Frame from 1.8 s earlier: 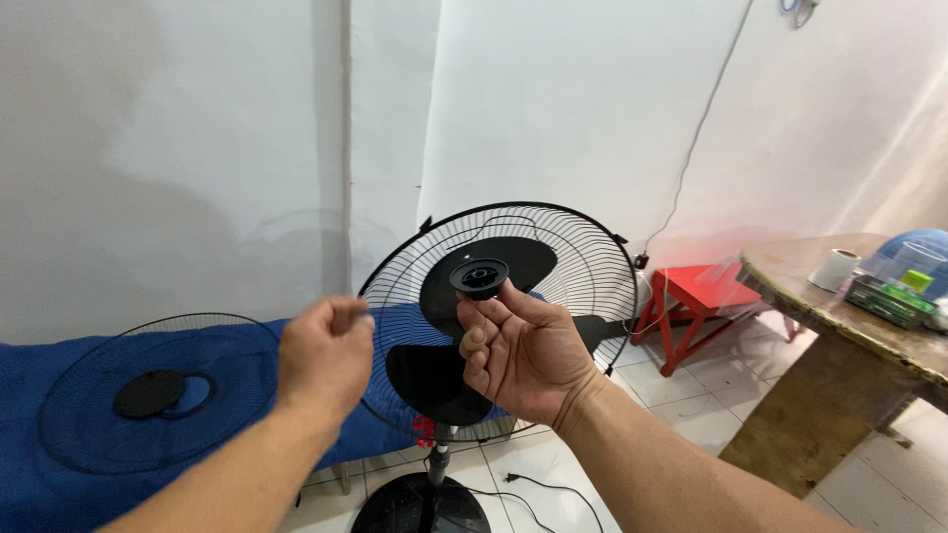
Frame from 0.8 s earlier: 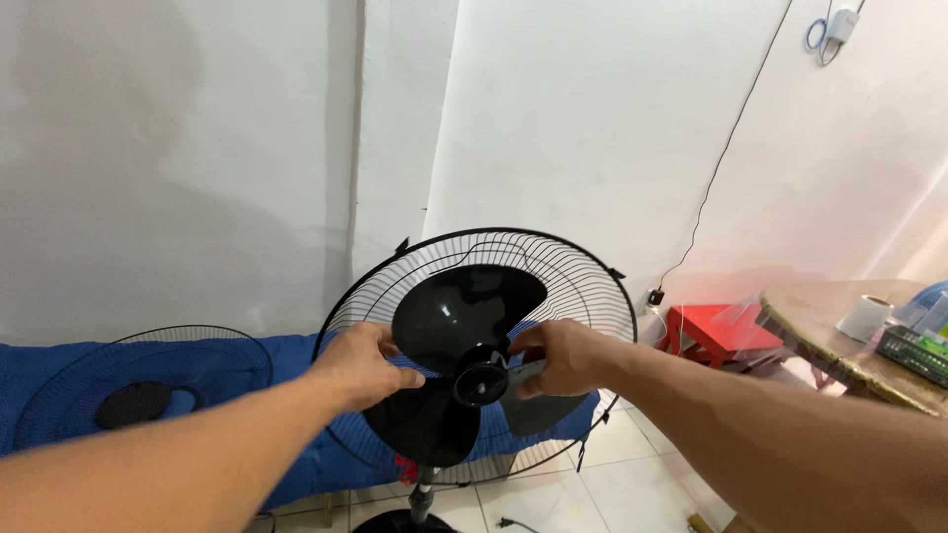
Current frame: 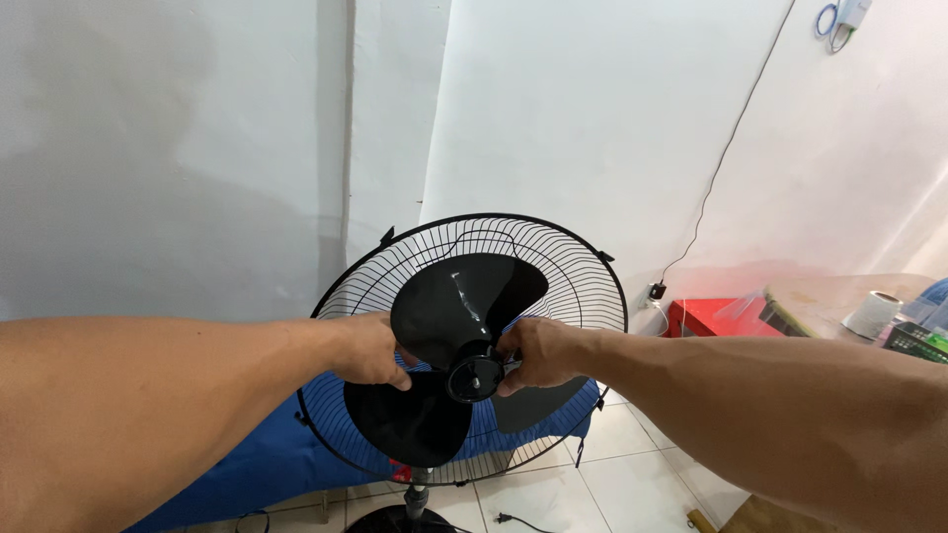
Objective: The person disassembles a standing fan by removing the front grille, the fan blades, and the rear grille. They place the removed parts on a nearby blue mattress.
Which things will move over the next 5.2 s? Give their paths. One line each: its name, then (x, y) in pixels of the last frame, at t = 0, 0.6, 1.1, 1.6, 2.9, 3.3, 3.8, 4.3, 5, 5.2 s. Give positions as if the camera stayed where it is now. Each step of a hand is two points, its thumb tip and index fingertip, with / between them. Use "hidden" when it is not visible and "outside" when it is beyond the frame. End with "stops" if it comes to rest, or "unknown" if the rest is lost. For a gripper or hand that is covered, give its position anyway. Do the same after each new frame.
black blade cap knob: hidden hidden hidden hidden hidden hidden outside outside (81, 375) (133, 368)
black three-blade fan propeller: (476, 376) (470, 389) (465, 400) (458, 423) (267, 301) outside outside outside (22, 331) (65, 320)
left hand: (406, 387)/(421, 368) (381, 399)/(410, 386) (424, 411)/(424, 390) (433, 454)/(441, 439) (294, 291)/(307, 293) outside outside outside (93, 359)/(102, 360) (140, 357)/(143, 366)
right hand: (500, 396)/(501, 369) (500, 414)/(496, 382) (487, 421)/(492, 389) (489, 461)/(487, 418) (491, 210)/(506, 175) (278, 265)/(241, 119) (51, 323)/(95, 297) (130, 300)/(144, 303) (179, 356)/(180, 370) (201, 367)/(199, 377)

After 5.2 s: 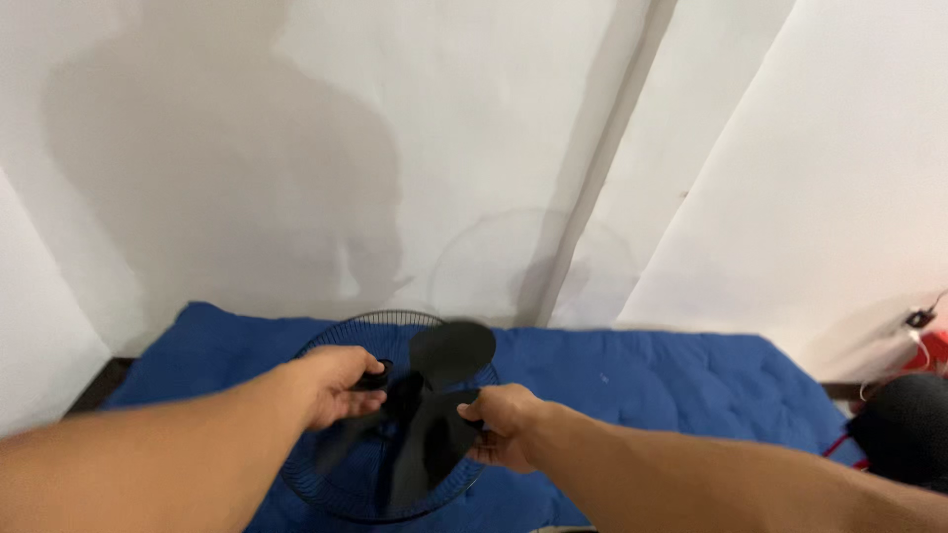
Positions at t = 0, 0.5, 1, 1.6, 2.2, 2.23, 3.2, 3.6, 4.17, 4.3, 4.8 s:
black blade cap knob: (370, 378) (365, 370) (385, 425) hidden hidden hidden hidden hidden hidden hidden hidden
black rear wire grille with clips: outside outside outside outside outside outside outside (934, 528) (942, 528) stops
black ring lock nut: outside outside outside outside outside outside (927, 532) outside (884, 510) (877, 509) (901, 511)
left hand: (378, 366)/(378, 374) (365, 363)/(366, 368) (374, 387)/(357, 391) (566, 258)/(569, 271) outside outside outside outside outside outside outside
right hand: (461, 402)/(455, 412) (476, 425)/(481, 434) (484, 427)/(496, 433) (597, 247)/(569, 218) outside outside (909, 498)/outside (891, 496)/outside (860, 486)/outside (843, 506)/(841, 526) (861, 489)/outside

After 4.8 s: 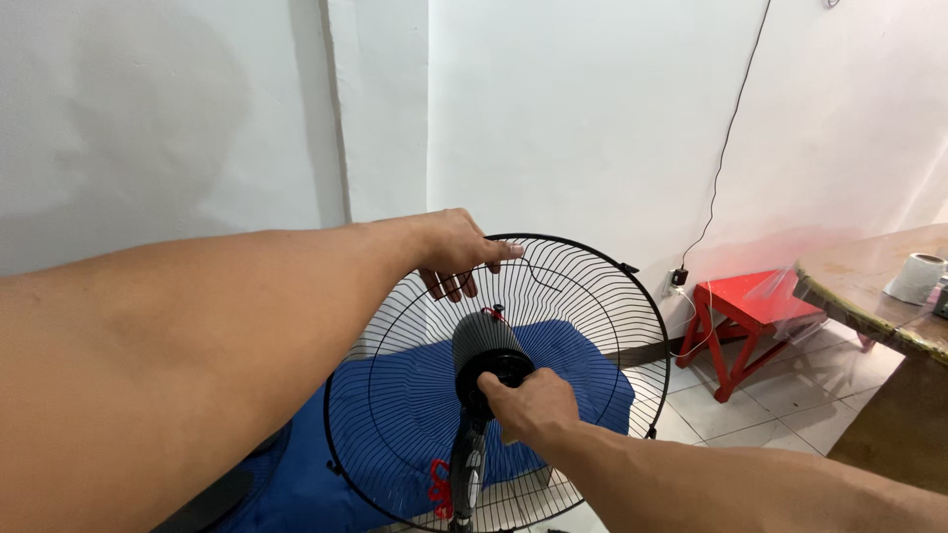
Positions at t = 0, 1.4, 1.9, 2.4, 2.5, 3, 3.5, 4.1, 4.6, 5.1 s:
right hand: (486, 382)/(506, 423) (479, 394)/(520, 381) (485, 379)/(515, 378) (500, 373)/(529, 383) (502, 368)/(517, 386) (490, 367)/(520, 377) (492, 381)/(518, 383) (470, 404)/(504, 391) (471, 390)/(509, 369) (489, 383)/(517, 378)

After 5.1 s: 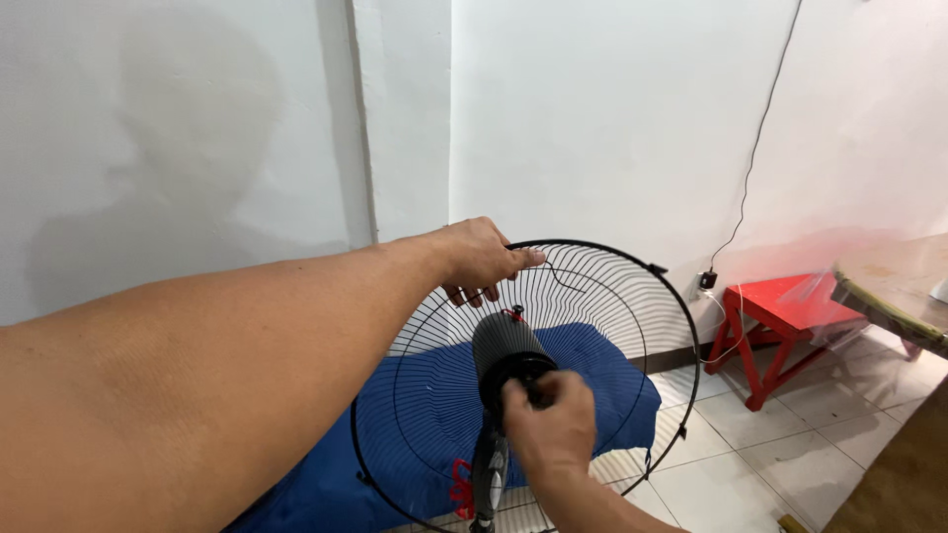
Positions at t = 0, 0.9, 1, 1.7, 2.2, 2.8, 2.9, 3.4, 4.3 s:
right hand: (513, 387)/(542, 383) (525, 377)/(536, 399) (526, 372)/(530, 395) (523, 376)/(535, 396) (522, 363)/(525, 390) (507, 385)/(539, 375) (520, 369)/(539, 383) (528, 367)/(535, 390) (511, 376)/(546, 374)

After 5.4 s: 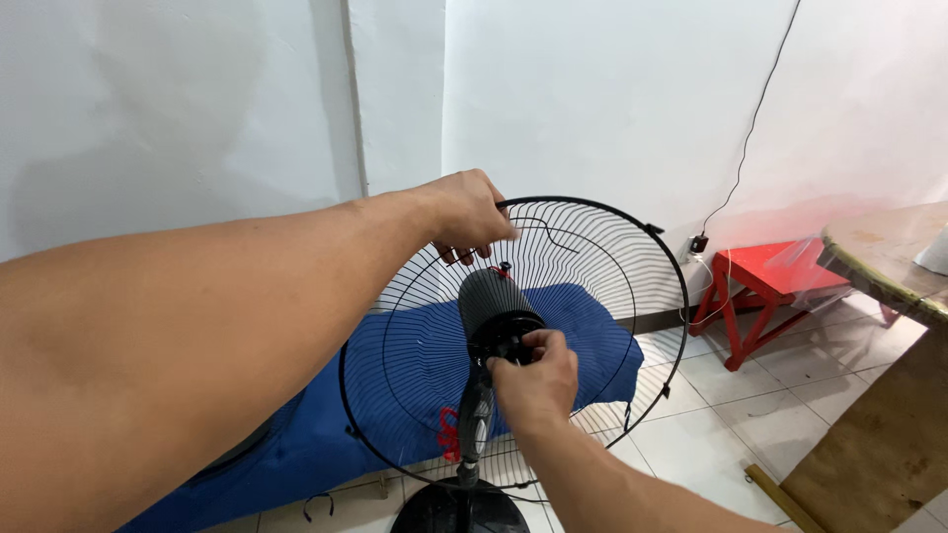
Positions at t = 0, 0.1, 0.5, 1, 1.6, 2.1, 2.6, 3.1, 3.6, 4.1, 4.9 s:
black ring lock nut: (512, 351) (514, 355) (510, 344) (544, 386) (548, 361) (537, 357) (537, 354) (537, 348) (501, 364) (382, 418) hidden
left hand: (506, 221)/(497, 241) (495, 225)/(496, 242) (474, 224)/(489, 241) (472, 231)/(491, 242) (480, 235)/(493, 244) (480, 245)/(501, 229) (489, 267)/(504, 225) (459, 257)/(451, 268) (487, 351)/(493, 374) (364, 378)/(378, 383) (309, 362)/(303, 406)
right hand: (493, 360)/(527, 342) (490, 361)/(529, 343) (489, 350)/(519, 334) (524, 380)/(554, 363) (576, 354)/(542, 347) (566, 351)/(529, 346) (566, 344)/(530, 345) (569, 333)/(529, 347) (534, 341)/(510, 361) (664, 346)/(688, 330) (652, 280)/(644, 284)

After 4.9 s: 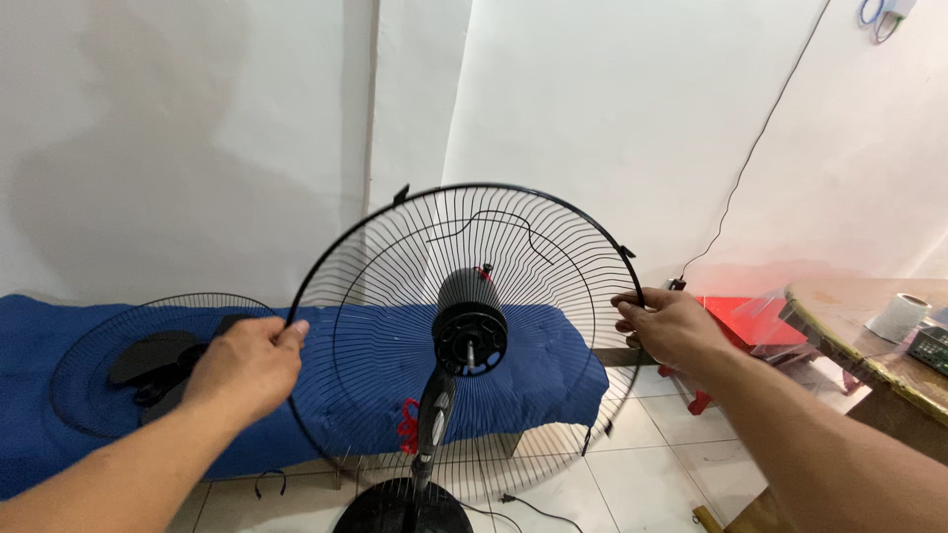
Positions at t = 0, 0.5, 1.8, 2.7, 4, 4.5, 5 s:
black rear wire grille with clips: (470, 342) (453, 375) (216, 165) (159, 343) (224, 347) (212, 338) (210, 299)
black ring lock nut: hidden hidden outside (70, 339) (83, 287) (83, 287) hidden
left hand: (300, 330)/(287, 370) (275, 311)/(263, 331) outside (90, 320)/(87, 333) (119, 372)/(112, 388) (107, 379)/(99, 395) (147, 315)/(141, 285)
right hand: (627, 308)/(620, 311) (616, 317)/(610, 328) (398, 206)/(398, 201) (274, 341)/(271, 354) (296, 384)/(303, 395) (299, 383)/(295, 388) (290, 350)/(297, 345)

